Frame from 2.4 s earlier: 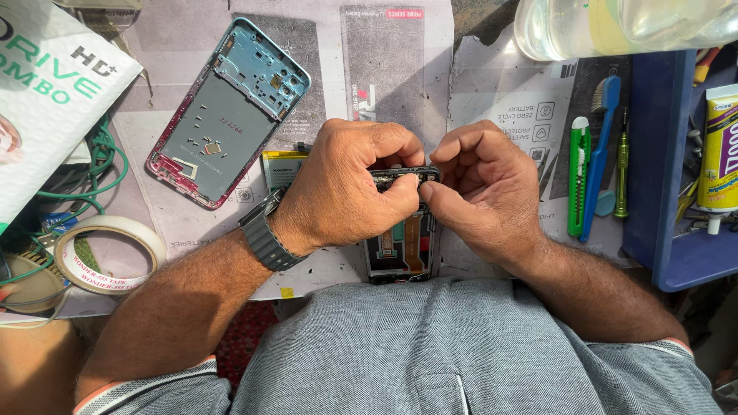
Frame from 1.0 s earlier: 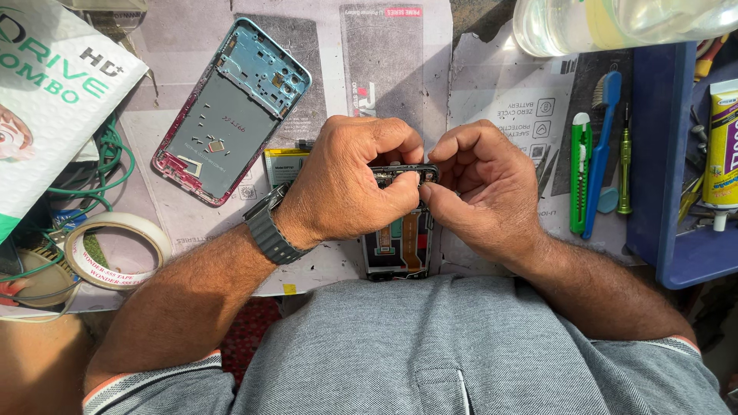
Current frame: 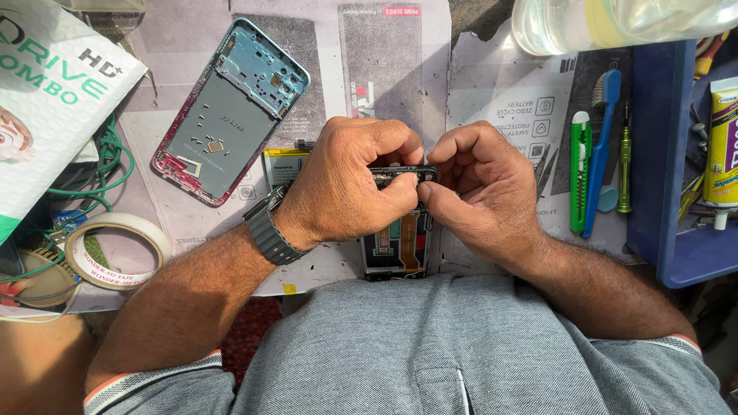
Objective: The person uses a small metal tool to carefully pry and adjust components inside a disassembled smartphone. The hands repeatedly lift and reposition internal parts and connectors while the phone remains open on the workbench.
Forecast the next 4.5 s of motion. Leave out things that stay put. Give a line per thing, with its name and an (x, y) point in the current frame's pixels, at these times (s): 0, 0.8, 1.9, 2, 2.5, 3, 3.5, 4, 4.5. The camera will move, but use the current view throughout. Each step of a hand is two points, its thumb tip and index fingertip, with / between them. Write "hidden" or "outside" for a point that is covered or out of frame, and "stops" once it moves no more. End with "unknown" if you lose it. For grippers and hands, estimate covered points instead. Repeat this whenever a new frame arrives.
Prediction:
opened smartphone with exposed internals: (397, 224) (397, 224) (392, 210) (392, 209) (390, 209) (392, 210) (392, 208) (394, 208) (418, 185)
left hand: (409, 178)/(412, 165) (408, 176)/(411, 164) (397, 149)/(394, 147) (393, 148)/(391, 146) (391, 146)/(389, 145) (393, 147)/(391, 145) (398, 144)/(393, 144) (398, 143)/(393, 142) (431, 127)/(410, 123)
right hand: (427, 190)/(437, 159) (426, 190)/(435, 158) (437, 190)/(422, 148) (436, 193)/(419, 146) (431, 196)/(420, 148) (431, 196)/(420, 148) (434, 194)/(423, 147) (441, 194)/(428, 146) (484, 128)/(475, 111)

